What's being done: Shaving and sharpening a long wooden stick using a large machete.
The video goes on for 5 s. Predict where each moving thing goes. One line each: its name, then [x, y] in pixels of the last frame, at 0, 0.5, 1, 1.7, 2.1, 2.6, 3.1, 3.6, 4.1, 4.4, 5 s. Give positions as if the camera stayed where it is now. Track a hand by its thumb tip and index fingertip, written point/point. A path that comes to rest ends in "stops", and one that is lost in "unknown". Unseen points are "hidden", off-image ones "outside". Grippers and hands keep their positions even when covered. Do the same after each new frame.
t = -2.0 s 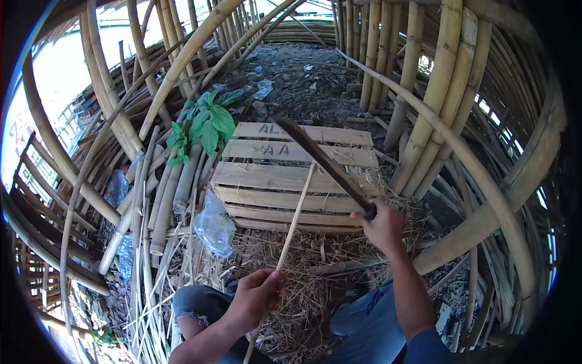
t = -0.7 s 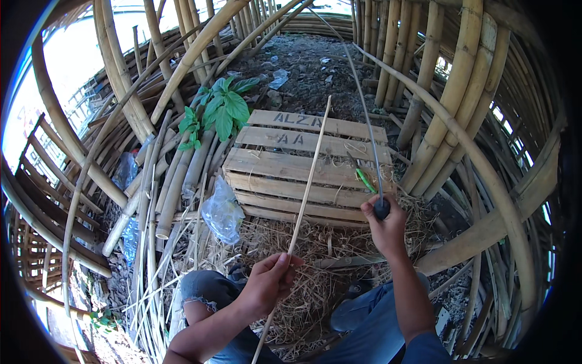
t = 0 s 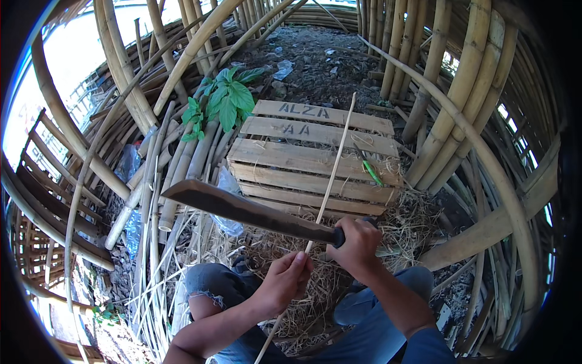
large machete with black handle: [268, 218] [269, 221] [268, 220] [267, 171] [269, 227] [284, 191] [371, 99] [319, 160] [393, 82] [396, 109] [260, 202]
long thin bamboo stick: [317, 224] [308, 223] [299, 241] [297, 253] [298, 246] [300, 248] [297, 250] [289, 250] [333, 220] [318, 217] [314, 202]
left hand: [302, 252]/[310, 268] [297, 252]/[301, 268] [288, 275]/[295, 293] [284, 299]/[291, 315] [289, 288]/[295, 302] [291, 286]/[296, 301] [282, 301]/[290, 310] [281, 278]/[292, 291] [306, 273]/[315, 277] [303, 245]/[311, 247] [300, 231]/[310, 228]
right hand: [332, 239]/[340, 229] [332, 223]/[340, 218] [329, 206]/[338, 206] [340, 187]/[349, 192] [330, 212]/[341, 213] [345, 184]/[356, 182] [388, 154]/[392, 155] [318, 219]/[324, 225] [361, 130]/[366, 137] [377, 149]/[382, 161] [325, 220]/[334, 211]

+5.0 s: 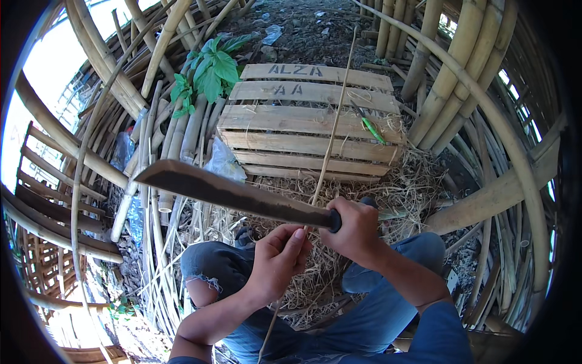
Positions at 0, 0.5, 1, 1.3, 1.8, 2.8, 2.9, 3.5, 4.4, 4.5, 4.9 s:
large machete with black handle: [259, 202] [264, 211] [271, 207] [268, 207] [265, 203] [259, 195] [271, 165] [265, 184] [272, 160] [268, 179] [268, 192]
long thin bamboo stick: [314, 202] [315, 202] [314, 198] [312, 200] [312, 205] [309, 217] [311, 218] [309, 222] [309, 226] [306, 231] [309, 237]
left hand: [300, 231]/[309, 229] [298, 241]/[306, 236] [298, 250]/[304, 245] [294, 253]/[300, 247] [298, 261]/[298, 252] [294, 267]/[299, 261] [296, 267]/[302, 262] [297, 274]/[302, 268] [295, 288]/[296, 279] [293, 290]/[295, 281] [295, 299]/[296, 291]
right hand: [325, 220]/[333, 211] [330, 224]/[337, 212] [336, 212]/[342, 200] [330, 214]/[338, 203] [333, 210]/[339, 200] [334, 204]/[340, 200] [338, 193]/[343, 186] [335, 199]/[341, 195] [340, 190]/[347, 187] [334, 201]/[340, 199] [336, 210]/[341, 205]

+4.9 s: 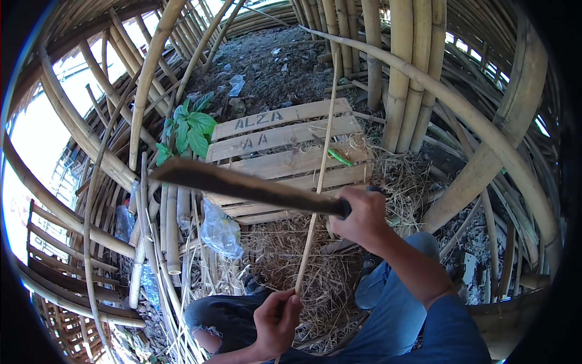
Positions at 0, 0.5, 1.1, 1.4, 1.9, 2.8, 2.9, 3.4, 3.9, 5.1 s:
large machete with black handle: [268, 192] [268, 191] [282, 140] [282, 133] [283, 135] [292, 146] [297, 136] [302, 138] [305, 141] [281, 196]
long thin bamboo stick: [309, 237] [306, 241] [303, 243] [300, 247] [298, 259] [300, 266] [300, 264] [301, 271] [296, 277] [309, 226]
left hand: [295, 299]/[297, 291] [292, 303]/[295, 299] [290, 312]/[291, 305] [287, 312]/[289, 307] [288, 330]/[287, 324] [285, 342]/[285, 336] [284, 339]/[284, 333] [285, 345]/[284, 340] [279, 355]/[280, 351] [294, 290]/[295, 279]
right hand: [337, 209]/[341, 205] [337, 198]/[342, 198] [340, 171]/[345, 171] [335, 171]/[340, 172] [335, 170]/[339, 170] [347, 176]/[353, 179] [351, 167]/[356, 170] [352, 166]/[356, 165] [352, 170]/[356, 165] [342, 216]/[347, 206]

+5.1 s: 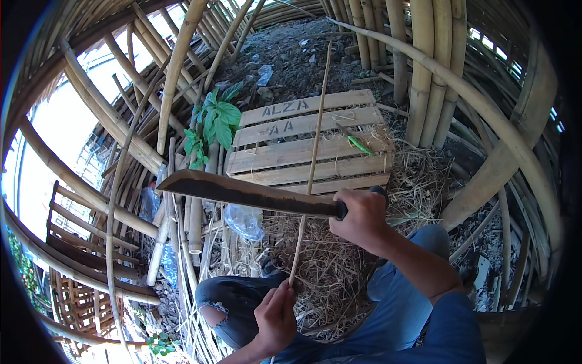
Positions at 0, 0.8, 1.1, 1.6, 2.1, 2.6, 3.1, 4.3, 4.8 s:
large machete with black handle: [273, 198] [303, 158] [301, 168] [318, 135] [360, 105] [307, 127] [304, 144] [271, 187] [294, 173]
long thin bamboo stick: [302, 227] [299, 245] [290, 256] [280, 268] [231, 293] [277, 222] [320, 216] [311, 207] [309, 221]
left hand: [290, 291]/[290, 280] [277, 318]/[277, 306] [266, 328]/[270, 318] [244, 348]/[250, 343] [220, 360]/[223, 353] [265, 281]/[278, 279] [315, 250]/[328, 247] [297, 273]/[306, 281] [286, 308]/[294, 317]
right hand: [335, 216]/[339, 206] [356, 185]/[362, 175] [356, 187]/[362, 177] [373, 167]/[377, 161] [397, 151]/[399, 149] [358, 179]/[363, 182] [314, 209]/[325, 210] [338, 211]/[342, 204] [353, 192]/[358, 181]

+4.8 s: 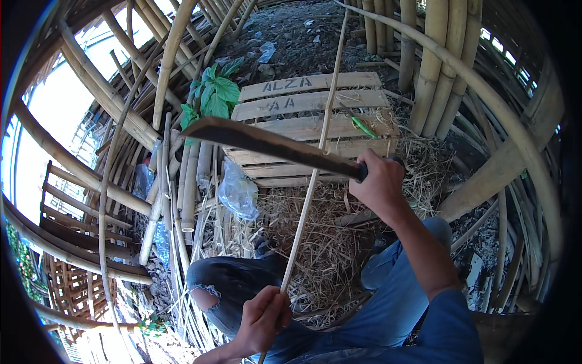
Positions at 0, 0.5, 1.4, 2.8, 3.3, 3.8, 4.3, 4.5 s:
large machete with black handle: [293, 151] [307, 134] [359, 98] [295, 139] [269, 200] [275, 179] [282, 156] [270, 209]
long thin bamboo stick: [307, 202] [308, 217] [323, 231] [322, 189] [309, 180] [312, 185] [318, 193] [321, 190]
left hand: [279, 294]/[287, 303] [276, 309]/[283, 318] [304, 285]/[316, 287] [300, 278]/[309, 271] [290, 271]/[299, 260] [295, 280]/[303, 270] [292, 292]/[299, 284] [293, 290]/[300, 282]
right hand: [354, 174]/[360, 163] [362, 166]/[369, 159] [336, 167]/[339, 171] [363, 159]/[364, 172] [347, 182]/[353, 192] [352, 176]/[357, 185] [364, 165]/[367, 177] [353, 183]/[358, 193]

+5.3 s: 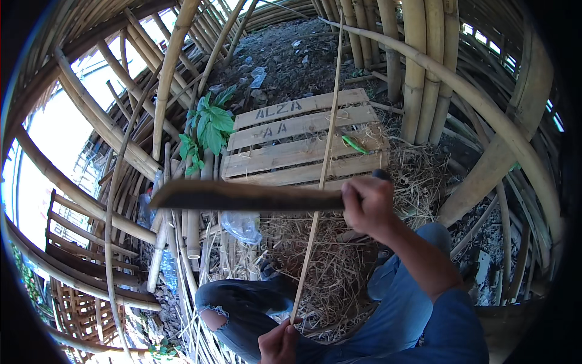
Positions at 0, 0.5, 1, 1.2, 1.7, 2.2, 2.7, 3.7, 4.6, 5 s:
large machete with black handle: [276, 198] [301, 136] [323, 106] [364, 90] [266, 175] [253, 228] [257, 229] [271, 219] [294, 154] [298, 147]
long thin bamboo stick: [315, 223] [321, 231] [320, 236] [322, 234] [290, 201] [300, 208] [300, 208] [309, 217] [311, 231] [307, 234]
left hand: [291, 327]/[299, 325] [290, 338]/[297, 336] [283, 343]/[291, 342] [282, 331]/[290, 332] [284, 290]/[301, 297] [286, 295]/[299, 311] [287, 299]/[300, 316] [280, 316]/[286, 331] [272, 333]/[275, 345] [272, 335]/[274, 347]
right hand: [347, 184]/[352, 196] [365, 162]/[365, 173] [379, 148]/[377, 161] [394, 142]/[385, 159] [319, 222]/[334, 219] [307, 251]/[337, 228] [312, 245]/[340, 224] [325, 221]/[352, 203] [340, 187]/[363, 180] [341, 178]/[363, 172]

